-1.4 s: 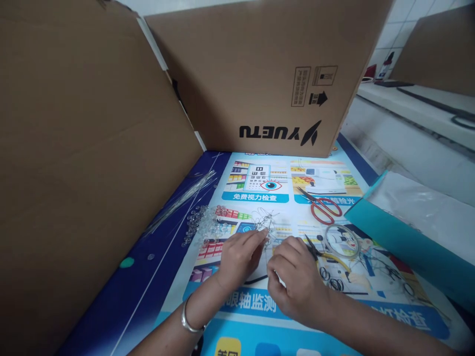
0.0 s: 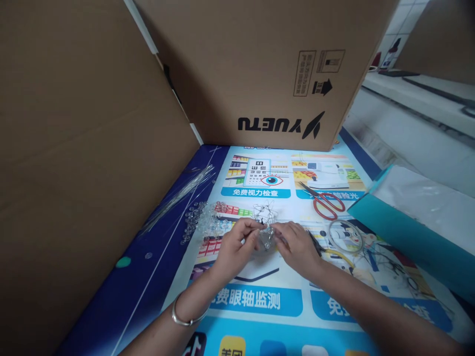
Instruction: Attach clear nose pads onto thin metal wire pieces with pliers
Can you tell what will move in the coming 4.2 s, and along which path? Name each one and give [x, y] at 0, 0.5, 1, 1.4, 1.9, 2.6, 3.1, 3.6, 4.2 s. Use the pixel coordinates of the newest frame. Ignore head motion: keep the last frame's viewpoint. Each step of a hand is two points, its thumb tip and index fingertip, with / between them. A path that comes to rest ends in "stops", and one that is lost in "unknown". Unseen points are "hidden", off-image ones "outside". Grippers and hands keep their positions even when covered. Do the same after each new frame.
left hand: [258, 232]/[261, 228] [257, 235]/[263, 228] [252, 237]/[259, 234] [263, 239]/[262, 235] [254, 233]/[256, 236] [252, 230]/[255, 232] [253, 231]/[255, 235] [259, 235]/[260, 240] [259, 236]/[260, 242]
right hand: [279, 238]/[271, 227] [273, 242]/[274, 222] [280, 232]/[278, 221] [284, 228]/[281, 218] [284, 228]/[279, 222] [283, 231]/[284, 214] [284, 249]/[280, 241] [280, 248]/[288, 241] [292, 242]/[288, 231]

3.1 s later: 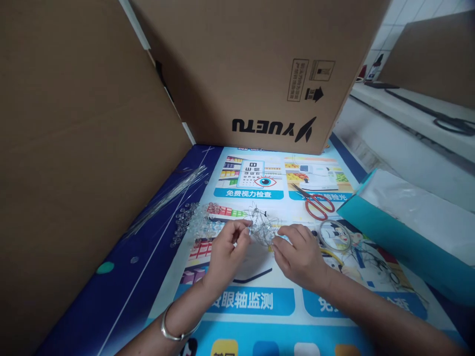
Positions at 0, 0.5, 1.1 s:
right hand: [277, 249]/[273, 241] [274, 248]/[281, 241] [284, 242]/[281, 231]

